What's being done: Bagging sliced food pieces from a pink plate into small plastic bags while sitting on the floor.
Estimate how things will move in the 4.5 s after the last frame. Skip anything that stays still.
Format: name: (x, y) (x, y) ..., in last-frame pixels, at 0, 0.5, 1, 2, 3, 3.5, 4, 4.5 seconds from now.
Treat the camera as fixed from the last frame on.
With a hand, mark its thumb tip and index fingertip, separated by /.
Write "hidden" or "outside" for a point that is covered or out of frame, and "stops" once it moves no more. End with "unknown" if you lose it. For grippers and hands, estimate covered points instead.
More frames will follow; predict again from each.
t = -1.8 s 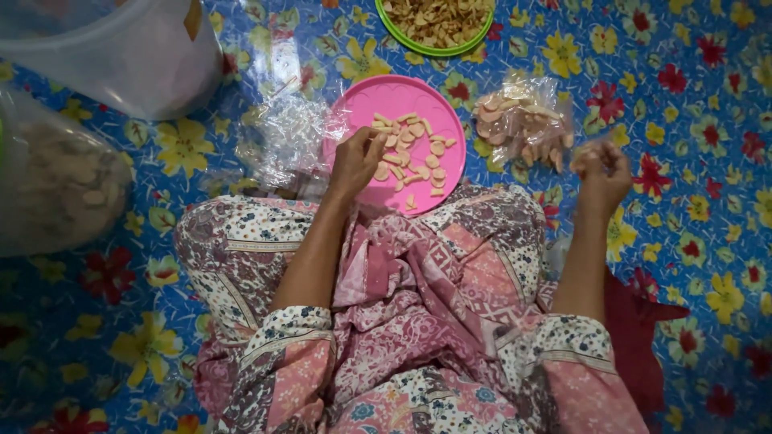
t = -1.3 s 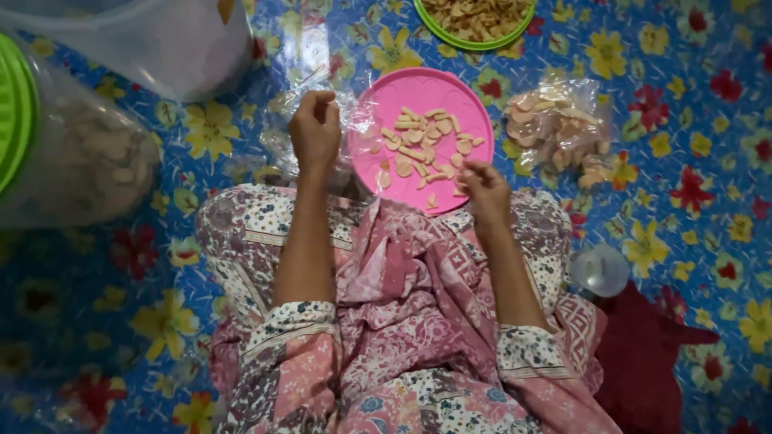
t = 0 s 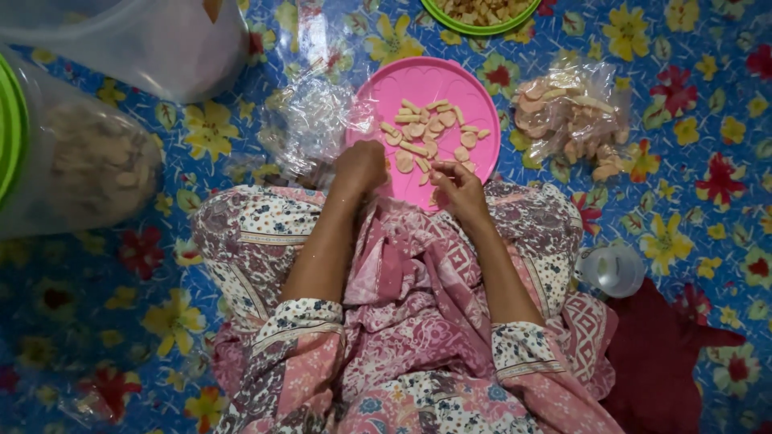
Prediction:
small clear plastic bag: hidden (418, 179) (418, 170) (432, 171) (436, 171) (435, 169) (420, 152) (422, 154)
left hand: (380, 178)/(380, 168) (416, 177)/(416, 175) (400, 148)/(401, 139) (430, 167)/(423, 165) (427, 167)/(431, 154) (430, 173)/(430, 157) (414, 148)/(416, 132) (416, 154)/(416, 138)
right hand: (435, 174)/(435, 163) (419, 189)/(416, 181) (441, 175)/(439, 168) (439, 170)/(442, 169) (452, 190)/(445, 181) (445, 178)/(440, 163) (463, 161)/(467, 154) (455, 159)/(460, 151)

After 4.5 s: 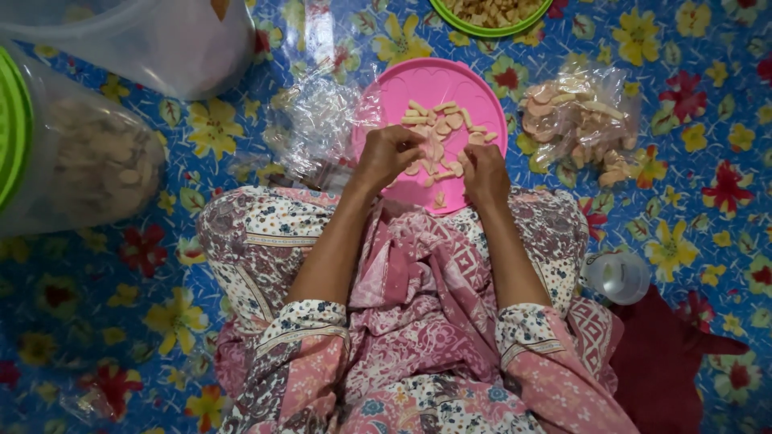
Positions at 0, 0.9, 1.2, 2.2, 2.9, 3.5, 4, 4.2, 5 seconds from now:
small clear plastic bag: (429, 154) (440, 170) (441, 171) (440, 167) (419, 138) (434, 159) (437, 170) (435, 171) (417, 129)
round food slice: (464, 157) (455, 172) (449, 172) hidden hidden hidden hidden hidden hidden
left hand: (423, 154)/(423, 138) (431, 170)/(434, 153) (432, 173)/(436, 156) (435, 167)/(441, 149) (415, 136)/(417, 117) (423, 154)/(427, 136) (434, 166)/(439, 150) (429, 167)/(438, 150) (411, 130)/(411, 109)
right hand: (462, 160)/(466, 152) (456, 174)/(462, 164) (453, 175)/(459, 164) (446, 166)/(451, 157) (420, 176)/(413, 167) (453, 170)/(460, 164) (444, 170)/(450, 162) (444, 167)/(445, 158) (424, 169)/(418, 162)

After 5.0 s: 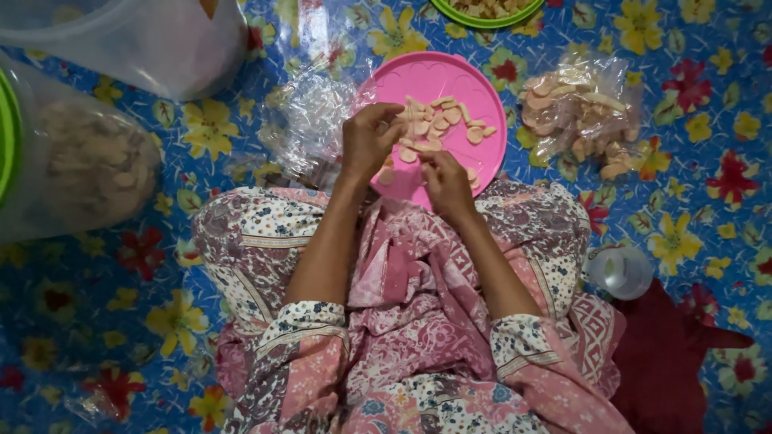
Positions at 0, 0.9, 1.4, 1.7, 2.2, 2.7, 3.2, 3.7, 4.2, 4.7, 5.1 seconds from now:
small clear plastic bag: (413, 129) (429, 159) (434, 164) (433, 162) (431, 160) (430, 160) (428, 170) (423, 166) (427, 166) (427, 164) (432, 157)
left hand: (406, 130)/(406, 108) (420, 149)/(423, 134) (426, 162)/(432, 145) (426, 165)/(433, 140) (426, 168)/(430, 144) (421, 163)/(430, 138) (426, 166)/(427, 161) (425, 155)/(424, 149) (431, 155)/(430, 153) (426, 148)/(424, 150) (421, 123)/(424, 116)
right hand: (421, 168)/(415, 161) (443, 167)/(441, 157) (444, 164)/(447, 152) (443, 164)/(449, 155) (438, 162)/(444, 154) (436, 164)/(446, 147) (432, 173)/(436, 156) (421, 180)/(426, 170) (436, 167)/(438, 163) (437, 165)/(439, 163) (443, 164)/(443, 157)

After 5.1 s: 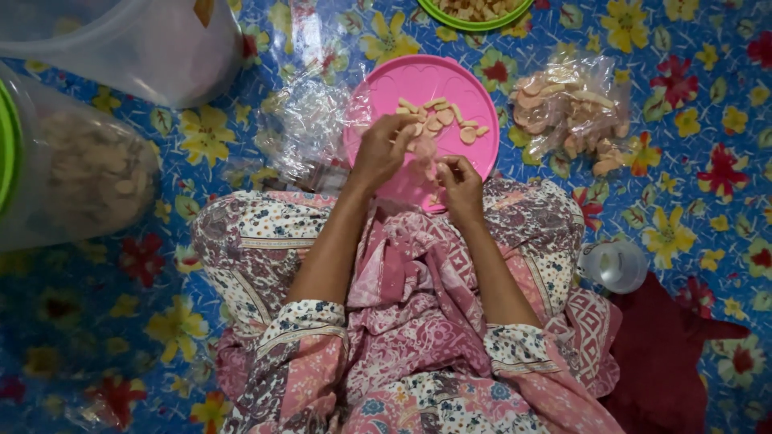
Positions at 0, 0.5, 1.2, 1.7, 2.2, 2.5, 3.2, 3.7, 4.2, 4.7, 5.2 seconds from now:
small clear plastic bag: (426, 160) (653, 100) (607, 116) (607, 116) (607, 116) (607, 116) hidden hidden hidden hidden hidden
small clear plastic bag: hidden hidden hidden hidden hidden (354, 117) (430, 182) (427, 174) (432, 168) (439, 164) (434, 171)
left hand: (414, 127)/(417, 120) (415, 139)/(418, 128) (405, 147)/(410, 135) (345, 119)/(344, 103) (348, 111)/(338, 94) (349, 106)/(345, 104) (425, 176)/(430, 154) (410, 173)/(408, 169) (415, 159)/(412, 158) (419, 162)/(414, 141) (398, 172)/(390, 157)
right hand: (437, 166)/(437, 160) (648, 116)/(655, 113) (472, 165)/(474, 152) (472, 164)/(473, 151) (469, 163)/(469, 150) (466, 162)/(467, 149) (442, 179)/(442, 167) (448, 174)/(447, 171) (457, 166)/(455, 166) (474, 159)/(471, 161) (465, 165)/(464, 162)

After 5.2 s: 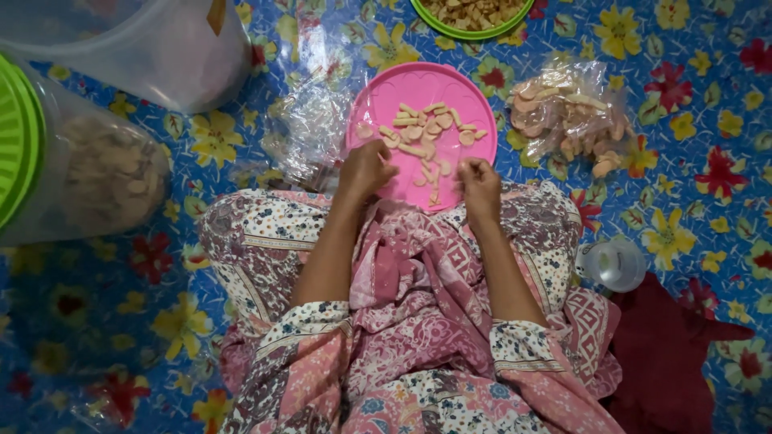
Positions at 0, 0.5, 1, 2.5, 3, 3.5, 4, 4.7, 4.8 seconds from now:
small clear plastic bag: (432, 172) (429, 182) (431, 180) (442, 174) (372, 139) (385, 131) (397, 150) (414, 169) (415, 168)
round food slice: (383, 178) (383, 178) (383, 178) (383, 178) (383, 178) (399, 178) (415, 178) stops
left hand: (398, 175)/(390, 161) (434, 183)/(433, 179) (426, 173)/(422, 170) (433, 180)/(435, 166) (364, 129)/(365, 118) (379, 134)/(377, 121) (390, 157)/(392, 149) (407, 180)/(410, 168) (405, 179)/(410, 166)
right hand: (462, 167)/(462, 164) (431, 184)/(433, 176) (435, 176)/(443, 174) (442, 189)/(435, 173) (426, 180)/(421, 171) (377, 189)/(374, 182) (412, 178)/(417, 166) (421, 177)/(425, 167) (422, 178)/(426, 168)

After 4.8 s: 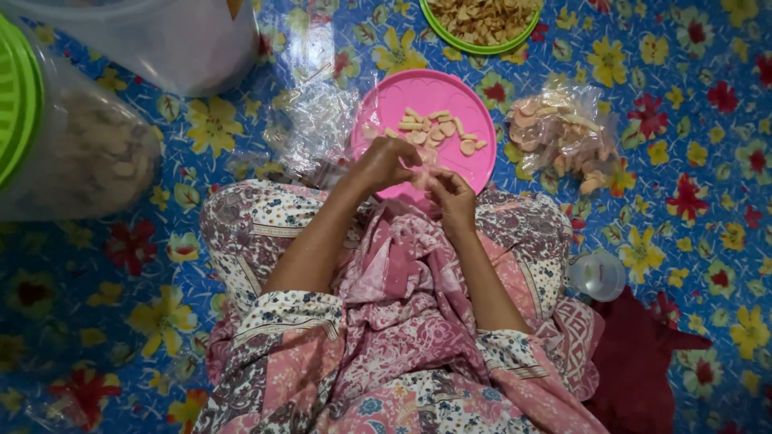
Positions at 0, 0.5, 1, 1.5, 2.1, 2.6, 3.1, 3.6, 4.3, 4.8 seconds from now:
small clear plastic bag: (422, 171) (423, 173) (425, 172) (409, 151) (414, 157) (421, 173) (420, 175) (420, 174) (417, 160) (418, 158)
left hand: (412, 181)/(418, 169) (420, 182)/(424, 166) (413, 177)/(423, 163) (399, 156)/(405, 140) (401, 162)/(412, 146) (408, 176)/(420, 158) (408, 180)/(419, 163) (413, 177)/(422, 159) (410, 163)/(418, 146) (411, 162)/(417, 147)
right hand: (429, 181)/(434, 172) (429, 177)/(433, 173) (431, 169)/(436, 171) (434, 160)/(436, 147) (432, 164)/(436, 158) (433, 175)/(439, 168) (431, 176)/(436, 169) (427, 172)/(433, 166) (458, 162)/(455, 152) (458, 157)/(464, 142)

